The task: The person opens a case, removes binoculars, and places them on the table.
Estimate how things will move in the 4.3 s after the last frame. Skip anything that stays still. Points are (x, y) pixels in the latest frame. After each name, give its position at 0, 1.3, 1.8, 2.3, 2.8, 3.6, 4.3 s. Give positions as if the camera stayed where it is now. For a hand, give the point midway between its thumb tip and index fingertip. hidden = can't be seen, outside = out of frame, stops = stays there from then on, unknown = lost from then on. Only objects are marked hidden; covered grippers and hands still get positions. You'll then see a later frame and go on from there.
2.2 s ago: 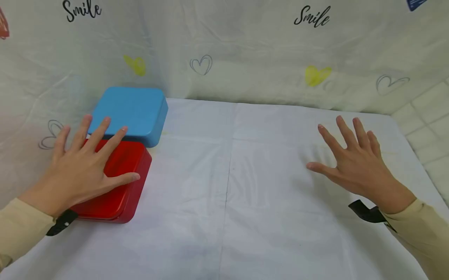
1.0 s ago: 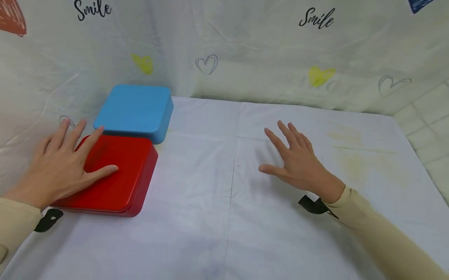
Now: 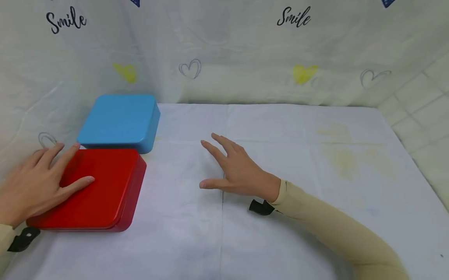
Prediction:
red tin lid: (87, 188) (87, 188) (94, 185) (103, 185) (113, 184) (132, 183) (155, 181)
red tin case base: (93, 198) (93, 198) (99, 195) (107, 194) (117, 193) (135, 192) (156, 190)
left hand: (86, 164) (90, 161) (84, 163) (91, 169) (96, 170) (110, 166) (129, 165)
right hand: (207, 163) (140, 166) (140, 165) (147, 165) (152, 163) (168, 161) (186, 159)

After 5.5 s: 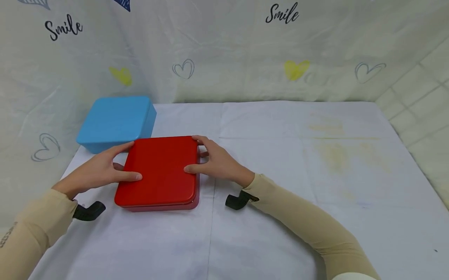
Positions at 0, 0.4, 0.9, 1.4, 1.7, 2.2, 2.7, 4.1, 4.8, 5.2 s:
red tin lid: (159, 171) (160, 168) (163, 163) (168, 160) (173, 159) (188, 156) (202, 154) (215, 152) (235, 151) (246, 149)
red tin case base: (161, 180) (162, 177) (165, 173) (170, 169) (175, 168) (189, 166) (203, 164) (216, 162) (235, 160) (245, 158)
left hand: (141, 159) (143, 155) (146, 149) (152, 147) (156, 146) (169, 146) (180, 148) (194, 143) (214, 141) (224, 139)
right hand: (194, 153) (196, 151) (198, 148) (202, 143) (206, 142) (220, 140) (235, 139) (251, 141) (269, 139) (278, 137)

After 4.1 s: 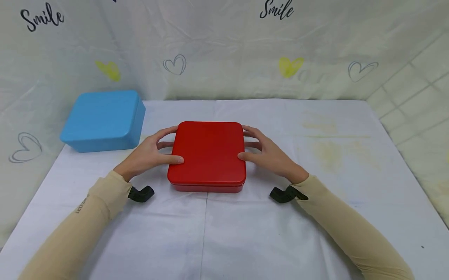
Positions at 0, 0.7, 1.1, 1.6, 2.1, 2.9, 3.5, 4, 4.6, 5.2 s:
red tin lid: (208, 152) (229, 150) (240, 148) (253, 147) (265, 148) (277, 149) (283, 149) stops
red tin case base: (209, 162) (229, 160) (239, 158) (252, 157) (264, 159) (275, 159) (280, 159) stops
left hand: (186, 142) (207, 140) (217, 138) (231, 137) (243, 137) (254, 137) (259, 137) stops
right hand: (245, 141) (263, 138) (273, 136) (287, 135) (299, 136) (311, 136) (316, 137) stops

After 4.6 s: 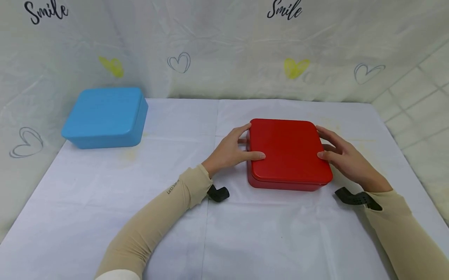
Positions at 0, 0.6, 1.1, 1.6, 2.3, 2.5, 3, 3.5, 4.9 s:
red tin lid: (288, 151) (288, 152) (291, 154) (296, 156) (303, 163) stops
red tin case base: (286, 161) (286, 162) (288, 164) (293, 167) (299, 172) stops
left hand: (263, 138) (264, 139) (266, 141) (270, 143) (276, 150) (273, 148) (263, 144) (268, 151) (267, 153)
right hand: (322, 140) (322, 139) (324, 142) (329, 145) (336, 151) (337, 150) (340, 139) (337, 147) (338, 150)

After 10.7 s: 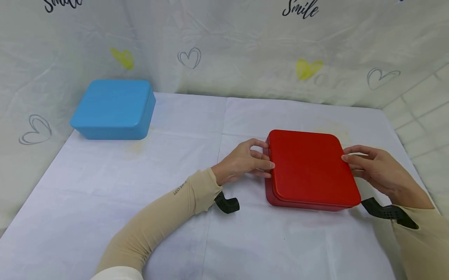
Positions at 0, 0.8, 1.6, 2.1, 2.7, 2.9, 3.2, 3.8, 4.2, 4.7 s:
red tin lid: (312, 168) (314, 172) (315, 170) (315, 163) (313, 148) (313, 144) (314, 139) (314, 128) (313, 122) (309, 117)
left hand: (277, 156) (279, 159) (279, 158) (278, 151) (276, 137) (276, 133) (276, 128) (278, 117) (279, 111) (276, 107)
right hand: (349, 156) (351, 160) (355, 160) (355, 152) (354, 139) (354, 133) (354, 129) (354, 119) (353, 113) (352, 107)

